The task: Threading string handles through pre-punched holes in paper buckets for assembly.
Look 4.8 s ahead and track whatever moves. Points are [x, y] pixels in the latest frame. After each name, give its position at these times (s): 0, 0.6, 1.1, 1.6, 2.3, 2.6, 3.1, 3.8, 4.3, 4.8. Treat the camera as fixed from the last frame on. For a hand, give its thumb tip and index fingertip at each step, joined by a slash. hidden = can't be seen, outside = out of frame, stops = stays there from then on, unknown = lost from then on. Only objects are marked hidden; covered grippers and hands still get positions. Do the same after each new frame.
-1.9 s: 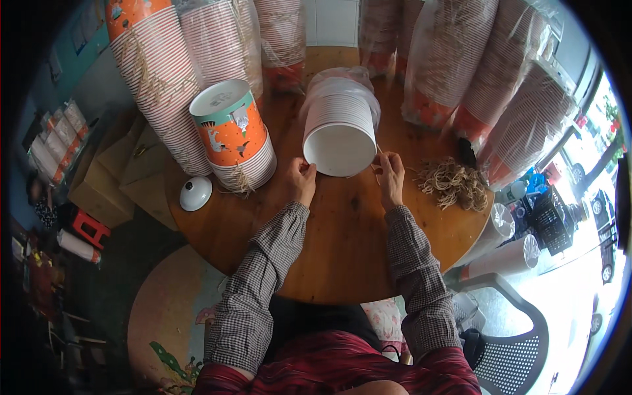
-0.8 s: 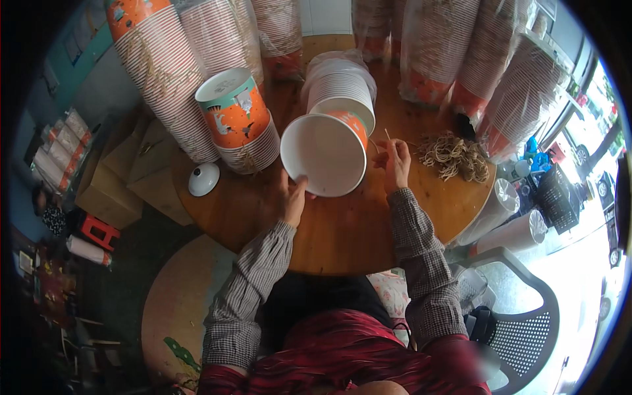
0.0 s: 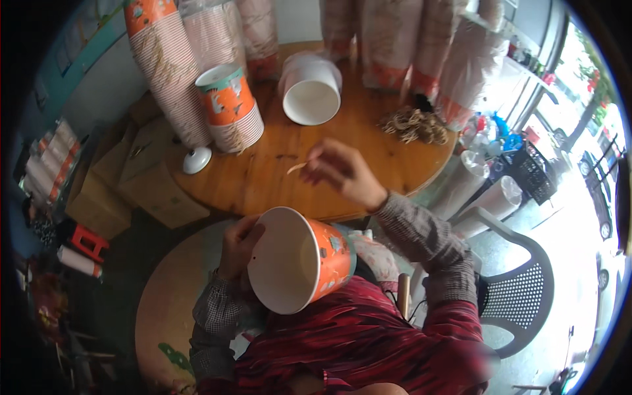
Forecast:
orange paper bucket: [301, 260] [300, 237] [300, 268] [299, 268] [295, 267] [297, 266] [289, 263] [290, 266] [295, 277] [294, 276]
tan twine string: [297, 167] [335, 171] [330, 194] [335, 208] [340, 209] [340, 208] [335, 214] [331, 217] [335, 207] [334, 205]
left hand: [262, 224]/[266, 217] [258, 224]/[269, 218] [289, 250]/[295, 243] [290, 250]/[291, 245] [292, 257]/[292, 249] [294, 258]/[295, 251] [290, 270]/[291, 257] [282, 258]/[281, 258] [281, 244]/[281, 242] [285, 242]/[275, 230]
right hand: [315, 164]/[313, 163] [295, 184]/[295, 179] [327, 212]/[326, 214] [335, 255]/[338, 251] [328, 260]/[327, 256] [321, 256]/[321, 252] [313, 276]/[311, 269] [313, 274]/[307, 267] [298, 254]/[294, 250] [294, 239]/[291, 238]

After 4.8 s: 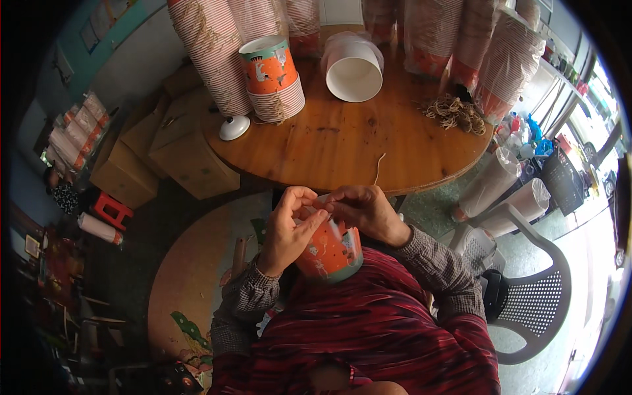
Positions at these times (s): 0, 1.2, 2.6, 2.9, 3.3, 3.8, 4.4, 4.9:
tan twine string: [377, 176] [377, 167] [320, 204] [321, 206] [319, 210] [321, 204] [321, 206] [369, 183]
left hand: [325, 209]/[314, 197] [320, 207]/[321, 207] [317, 204]/[322, 205] [317, 206]/[323, 206] [314, 204]/[320, 201] [321, 210]/[323, 205] [309, 199]/[314, 206] [308, 202]/[315, 200]
right hand: [334, 207]/[330, 206] [335, 203]/[322, 193] [314, 185]/[305, 167] [334, 186]/[328, 177] [325, 205]/[312, 196] [324, 193]/[325, 193] [335, 210]/[340, 205] [313, 213]/[316, 207]

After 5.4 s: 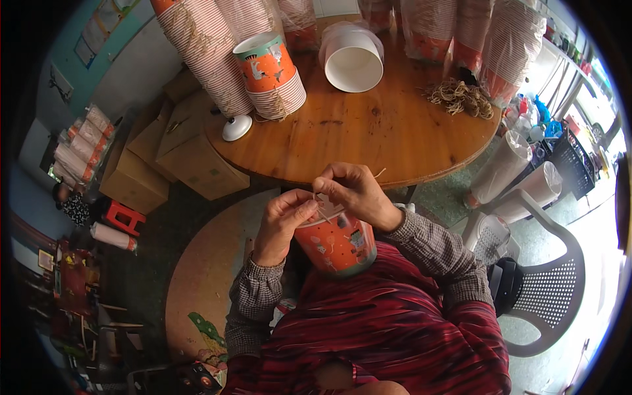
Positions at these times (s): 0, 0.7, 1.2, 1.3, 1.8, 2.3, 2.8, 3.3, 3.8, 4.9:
right hand: [318, 188]/[322, 191] [326, 201]/[327, 197] [328, 196]/[329, 190] [329, 196]/[330, 190] [330, 203]/[330, 197] [328, 205]/[329, 200] [330, 205]/[331, 201] [329, 205]/[330, 200] [328, 203]/[329, 197] [333, 203]/[332, 199]

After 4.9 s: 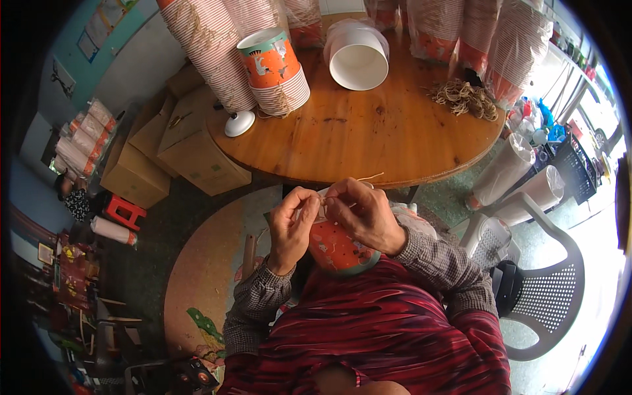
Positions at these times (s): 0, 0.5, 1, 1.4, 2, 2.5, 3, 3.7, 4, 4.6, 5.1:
orange paper bucket: [341, 243] [337, 242] [338, 241] [337, 241] [335, 240] [333, 242] [334, 240] [335, 240] [336, 239] [332, 241] [324, 242]
left hand: [315, 198]/[319, 201] [323, 205]/[325, 208] [326, 205]/[325, 205] [315, 199]/[321, 203] [306, 196]/[314, 193] [307, 198]/[316, 195] [313, 200]/[316, 198] [317, 201]/[320, 200] [320, 203]/[322, 205] [323, 201]/[323, 189] [320, 207]/[316, 202]
right hand: [335, 202]/[335, 198] [332, 198]/[333, 200] [334, 205]/[336, 200] [336, 205]/[338, 202] [330, 186]/[325, 187] [320, 203]/[315, 196] [327, 188]/[323, 186] [334, 179]/[335, 180] [338, 181]/[340, 180] [327, 184]/[329, 182] [317, 197]/[316, 186]

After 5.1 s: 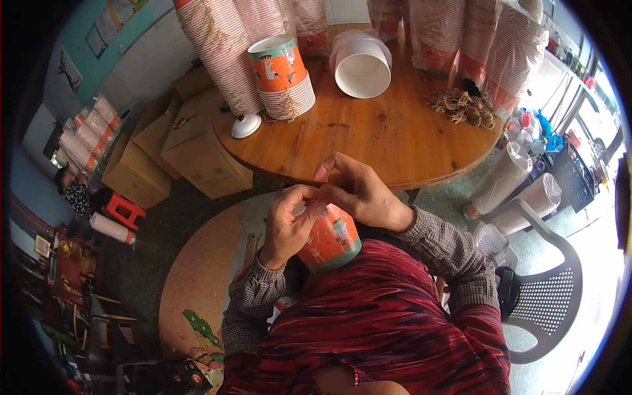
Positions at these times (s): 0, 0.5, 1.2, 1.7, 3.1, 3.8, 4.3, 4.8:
orange paper bucket: [327, 235] [339, 227] [341, 221] [353, 205] [353, 224] [360, 226] stops
tan twine string: [321, 197] [352, 194] [394, 199] [429, 183] [364, 173] [358, 170] [362, 162] [353, 178]
left hand: [324, 201]/[321, 197] [331, 207]/[326, 204] [347, 227]/[348, 223] [365, 249]/[374, 239] [367, 199]/[367, 192] [346, 161]/[358, 179] [336, 179]/[340, 187] [349, 185]/[349, 192]
right hand: [323, 189]/[322, 180] [369, 170]/[366, 155] [419, 159]/[412, 142] [457, 114]/[456, 111] [360, 166]/[358, 171] [360, 172]/[353, 176] [390, 146]/[386, 146] [357, 181]/[349, 178]

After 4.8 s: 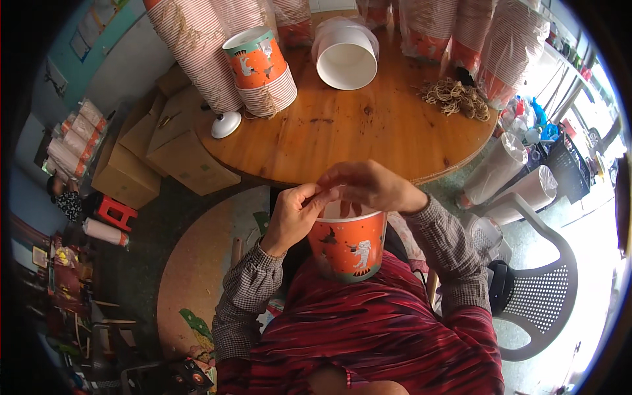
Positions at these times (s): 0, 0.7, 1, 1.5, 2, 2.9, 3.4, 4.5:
left hand: [331, 192]/[331, 198] [295, 188]/[315, 208] [306, 191]/[316, 212] [311, 197]/[309, 199] [315, 205]/[313, 201] [328, 230]/[325, 221] [327, 218]/[327, 212] [326, 206]/[330, 206]
right hand: [339, 189]/[331, 185] [334, 194]/[333, 197] [331, 199]/[330, 198] [326, 194]/[324, 191] [337, 182]/[337, 183] [492, 131]/[487, 128] [374, 217]/[376, 211] [360, 229]/[362, 218]

